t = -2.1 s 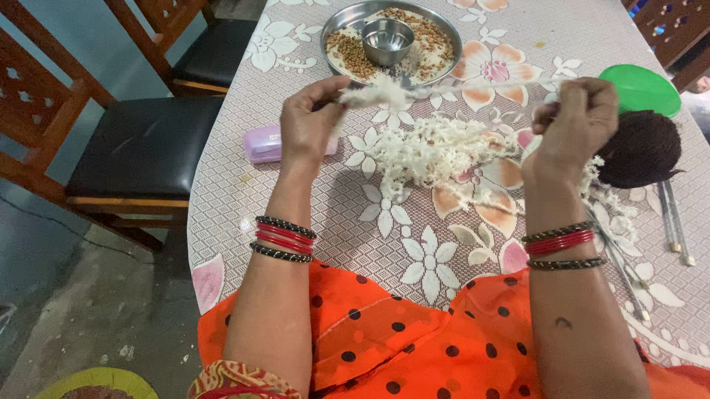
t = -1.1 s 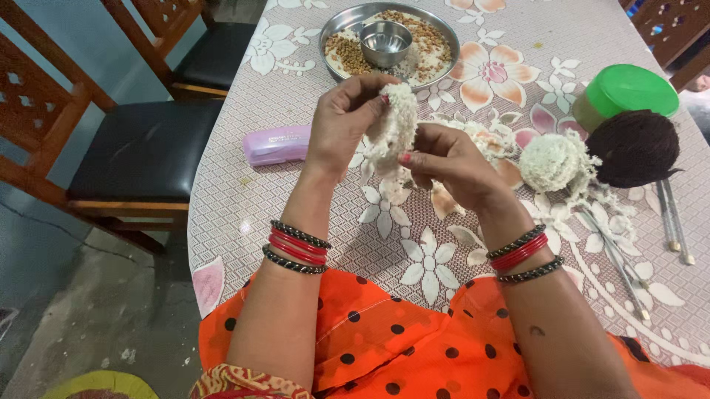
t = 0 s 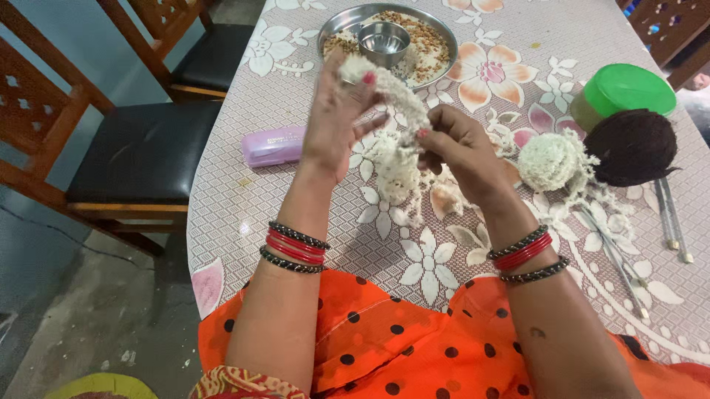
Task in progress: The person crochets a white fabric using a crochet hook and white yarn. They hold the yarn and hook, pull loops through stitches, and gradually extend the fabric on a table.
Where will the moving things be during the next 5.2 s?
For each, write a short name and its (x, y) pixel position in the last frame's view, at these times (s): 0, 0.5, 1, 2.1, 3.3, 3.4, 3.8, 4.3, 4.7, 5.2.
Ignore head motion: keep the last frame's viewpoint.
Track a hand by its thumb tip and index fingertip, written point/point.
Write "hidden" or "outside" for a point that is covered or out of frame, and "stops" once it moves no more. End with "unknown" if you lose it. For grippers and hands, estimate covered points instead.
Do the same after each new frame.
small white fabric piece: (393, 91) (399, 112) (387, 103) (374, 91) (353, 89) (358, 95) (358, 101) (393, 97) (428, 97) (495, 124)
long metal needle: (615, 262) (615, 262) (615, 262) (615, 262) (546, 187) (546, 186) (584, 128) (517, 46) (511, 113) (573, 117)
loose tangled white yarn: (404, 168) (401, 165) (408, 161) (427, 154) (534, 157) stops
left hand: (363, 88)/(337, 56) (396, 107)/(398, 74) (394, 119)/(396, 78) (395, 113)/(395, 75) (360, 88)/(353, 66) (364, 96)/(360, 75) (368, 110)/(357, 80) (400, 106)/(387, 72) (426, 101)/(424, 69) (490, 129)/(492, 95)
right hand: (421, 136)/(419, 133) (429, 129)/(421, 124) (445, 120)/(444, 121) (508, 92)/(506, 92) (527, 163)/(531, 160) (532, 163)/(533, 161) (601, 173)/(591, 169) (584, 117)/(573, 104) (533, 146)/(526, 120) (514, 148)/(516, 142)

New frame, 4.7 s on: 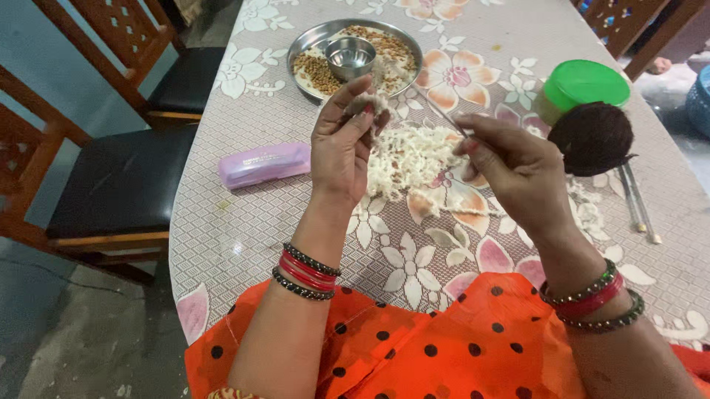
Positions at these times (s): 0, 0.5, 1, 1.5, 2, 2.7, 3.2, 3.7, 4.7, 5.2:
small white fabric piece: (372, 105) (437, 128) (440, 136) (440, 137) (441, 137) (440, 136) (439, 135) (440, 141) (380, 107) (382, 107)
long metal needle: (446, 117) (505, 117) (518, 108) (518, 106) (519, 103) (475, 117) (482, 118) (479, 125) (467, 138) (464, 140)
left hand: (371, 110)/(364, 78) (432, 134)/(431, 100) (437, 145)/(439, 109) (439, 143)/(436, 104) (440, 145)/(437, 106) (434, 145)/(437, 115) (434, 141)/(437, 117) (435, 147)/(436, 124) (385, 119)/(372, 85) (389, 121)/(377, 86)
right hand: (472, 148)/(463, 123) (457, 150)/(460, 144) (472, 138)/(474, 130) (475, 139)/(475, 131) (477, 136)/(478, 126) (472, 141)/(475, 131) (470, 143)/(468, 134) (472, 134)/(475, 128) (485, 150)/(474, 132) (477, 152)/(466, 137)

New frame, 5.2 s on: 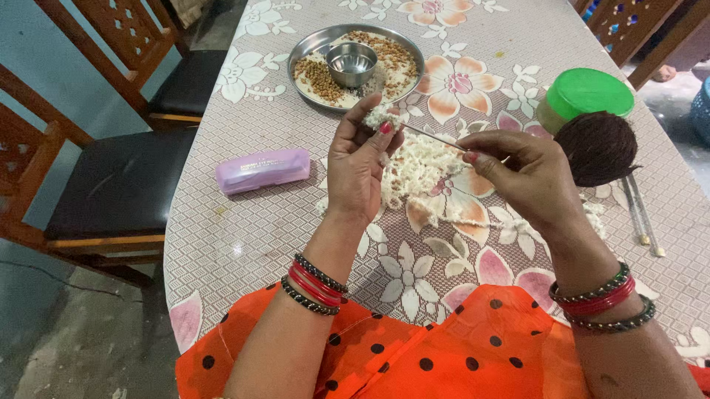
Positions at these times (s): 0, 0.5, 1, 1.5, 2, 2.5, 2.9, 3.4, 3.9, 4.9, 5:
small white fabric piece: (384, 117) (385, 120) (401, 127) (412, 130) (416, 132) (415, 133) (418, 133) (414, 125) (416, 129) (421, 139) (421, 138)
long metal needle: (461, 149) (463, 150) (463, 157) (467, 160) (466, 160) (467, 161) (464, 165) stops
left hand: (390, 131)/(378, 98) (391, 132)/(379, 99) (405, 136)/(399, 107) (416, 141)/(410, 110) (419, 142)/(413, 111) (424, 145)/(414, 111) (423, 145)/(417, 114) (413, 137)/(408, 108) (414, 139)/(411, 112) (420, 140)/(420, 113) (419, 142)/(419, 117)
right hand: (474, 161)/(464, 146) (474, 162)/(465, 148) (464, 165)/(457, 136) (461, 166)/(443, 140) (464, 166)/(449, 145) (461, 166)/(448, 144) (455, 166)/(447, 132) (462, 165)/(446, 140) (460, 166)/(448, 146) (456, 166)/(446, 146) (456, 165)/(448, 136)

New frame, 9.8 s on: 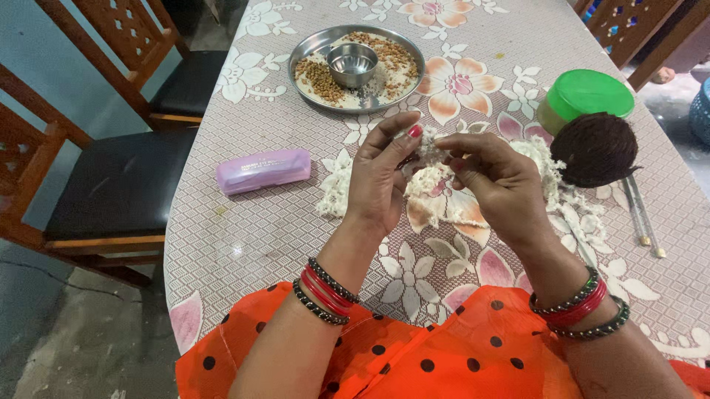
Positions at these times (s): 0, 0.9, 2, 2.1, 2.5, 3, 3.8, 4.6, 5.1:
small white fabric piece: (425, 141) (432, 146) (463, 159) (467, 160) (435, 143) stops
long metal needle: (458, 163) (463, 166) (510, 226) (512, 229) (474, 177) (467, 163) stops
left hand: (411, 136)/(411, 117) (419, 143)/(418, 117) (463, 176)/(466, 142) (469, 177)/(474, 143) (435, 151)/(430, 116) (419, 138)/(414, 109) (420, 139)/(415, 110) (423, 143)/(422, 112) (426, 145)/(425, 115)
right hand: (456, 170)/(444, 147) (457, 165)/(452, 141) (496, 138)/(499, 129) (502, 130)/(509, 122) (463, 162)/(461, 134) (464, 159)/(453, 137) (465, 165)/(453, 143) stops

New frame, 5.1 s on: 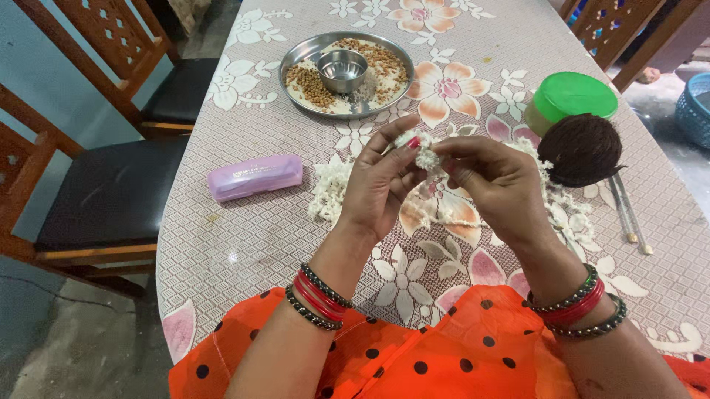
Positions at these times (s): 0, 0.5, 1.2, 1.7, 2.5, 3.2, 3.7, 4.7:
small white fabric piece: (419, 150) (425, 149) (450, 162) (419, 148) (417, 147) (418, 149) (420, 153) (427, 149)
long metal needle: (453, 171) (459, 178) (483, 202) (455, 175) (452, 170) (452, 172) (452, 173) (461, 180)
left hand: (413, 150)/(412, 120) (423, 159)/(419, 121) (451, 185)/(449, 139) (421, 157)/(411, 120) (407, 147)/(403, 121) (406, 147)/(404, 122) (410, 148)/(410, 125) (434, 163)/(426, 119)
right hand: (450, 171)/(441, 150) (455, 167)/(441, 129) (474, 143)/(479, 137) (447, 165)/(441, 133) (449, 164)/(437, 148) (448, 167)/(435, 150) (448, 168)/(438, 152) (457, 158)/(450, 119)

